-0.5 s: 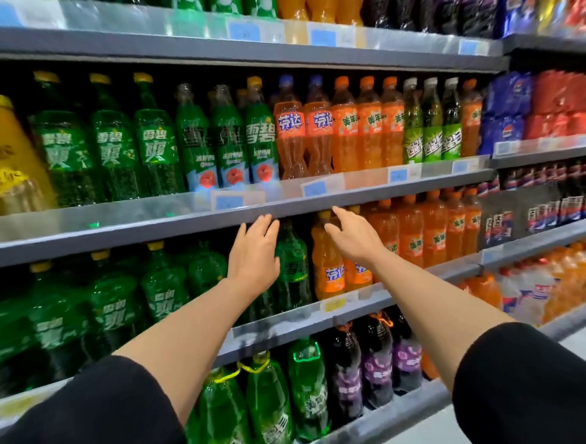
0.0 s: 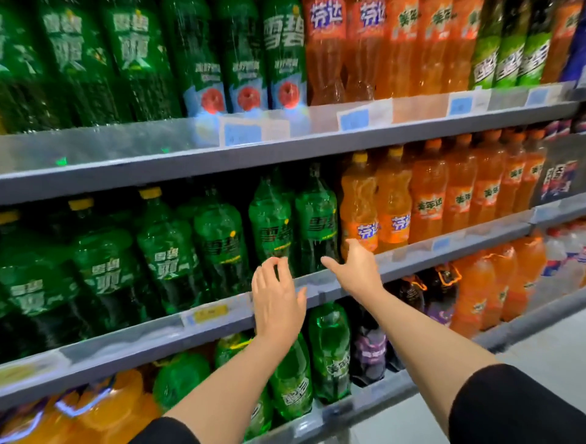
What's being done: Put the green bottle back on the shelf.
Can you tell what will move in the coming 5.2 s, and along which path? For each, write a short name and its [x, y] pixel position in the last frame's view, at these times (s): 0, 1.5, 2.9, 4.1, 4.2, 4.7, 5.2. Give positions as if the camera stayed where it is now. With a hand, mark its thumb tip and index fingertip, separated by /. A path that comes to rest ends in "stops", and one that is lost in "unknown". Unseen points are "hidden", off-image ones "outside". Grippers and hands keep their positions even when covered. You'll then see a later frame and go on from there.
green Sprite bottle with yellow cap: [32, 288] [32, 288] [32, 288] [32, 288] [32, 288] [43, 278] [49, 276]
green Sprite bottle with yellow cap: [105, 270] [105, 270] [105, 270] [117, 264] [111, 266] stops
left hand: [302, 295]/[283, 265] [249, 330]/[231, 293] [158, 311]/[120, 310] [151, 305]/[103, 306] [121, 315]/[82, 313] [23, 339]/outside [25, 338]/outside
right hand: [323, 256]/[347, 245] [264, 273]/[296, 269] [181, 306]/[217, 294] [170, 300]/[210, 290] [169, 297]/[207, 281] [39, 332]/[93, 317] [39, 330]/[93, 321]

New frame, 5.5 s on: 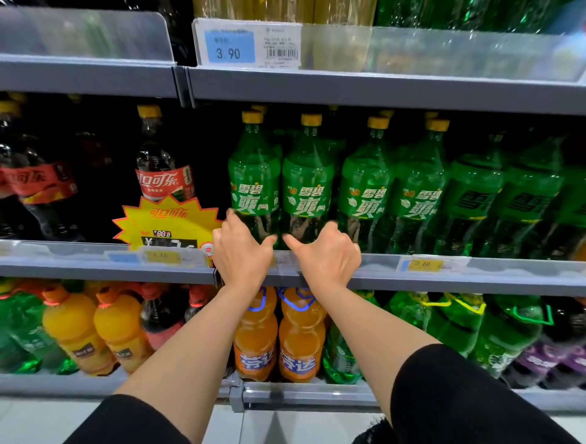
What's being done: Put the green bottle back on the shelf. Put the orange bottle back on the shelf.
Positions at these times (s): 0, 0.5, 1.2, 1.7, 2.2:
left hand: [273, 231]/[224, 207] [272, 240]/[229, 216] outside outside [572, 250]/[523, 248]
right hand: [287, 230]/[323, 236] [293, 236]/[320, 240] outside outside outside

